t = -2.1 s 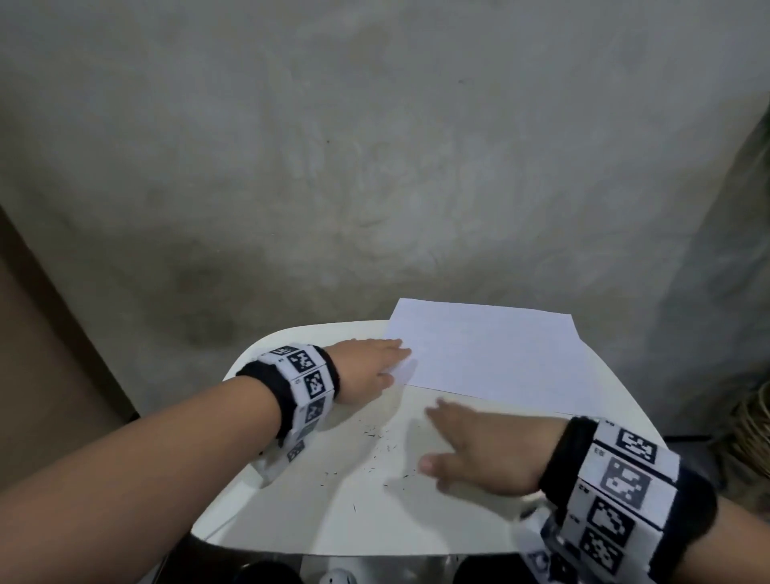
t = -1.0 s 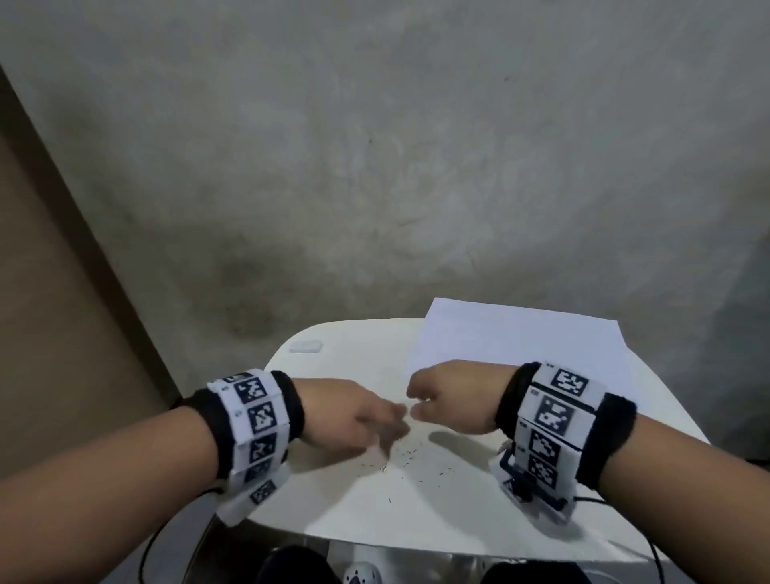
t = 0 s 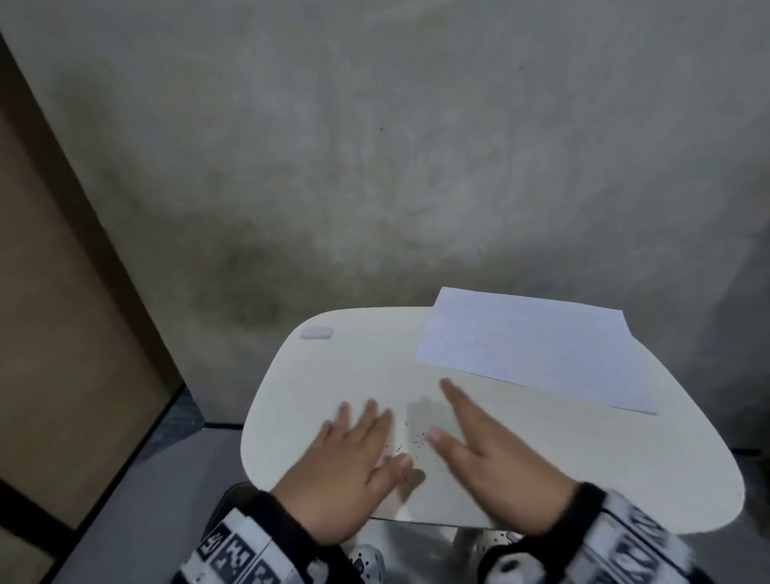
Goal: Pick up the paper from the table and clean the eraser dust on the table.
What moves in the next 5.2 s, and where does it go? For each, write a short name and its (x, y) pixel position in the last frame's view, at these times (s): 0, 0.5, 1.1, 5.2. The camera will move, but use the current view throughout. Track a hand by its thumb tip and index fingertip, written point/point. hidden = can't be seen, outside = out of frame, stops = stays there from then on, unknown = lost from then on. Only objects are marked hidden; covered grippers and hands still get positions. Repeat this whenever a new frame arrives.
dark eraser dust: (410, 437) (387, 441) (389, 436) hidden
left hand: (415, 455)/(391, 403) (364, 525)/(289, 455) (318, 458)/(301, 379) unknown
right hand: (429, 422)/(445, 366) (374, 511)/(380, 391) (409, 498)/(419, 402) unknown

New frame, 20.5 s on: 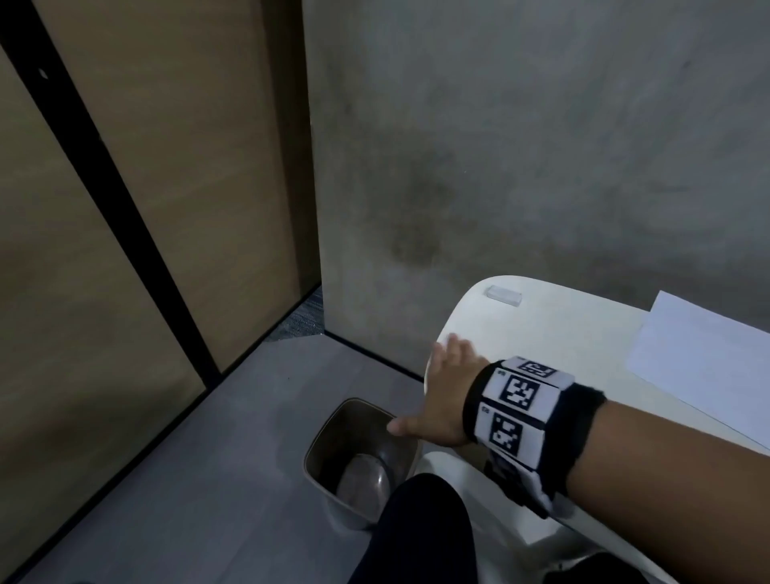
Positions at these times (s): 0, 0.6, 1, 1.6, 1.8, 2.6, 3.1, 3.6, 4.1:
white sheet of paper: (734, 374) (734, 374) (734, 374) (734, 374) (734, 374) (734, 374) outside (746, 444) (758, 459)

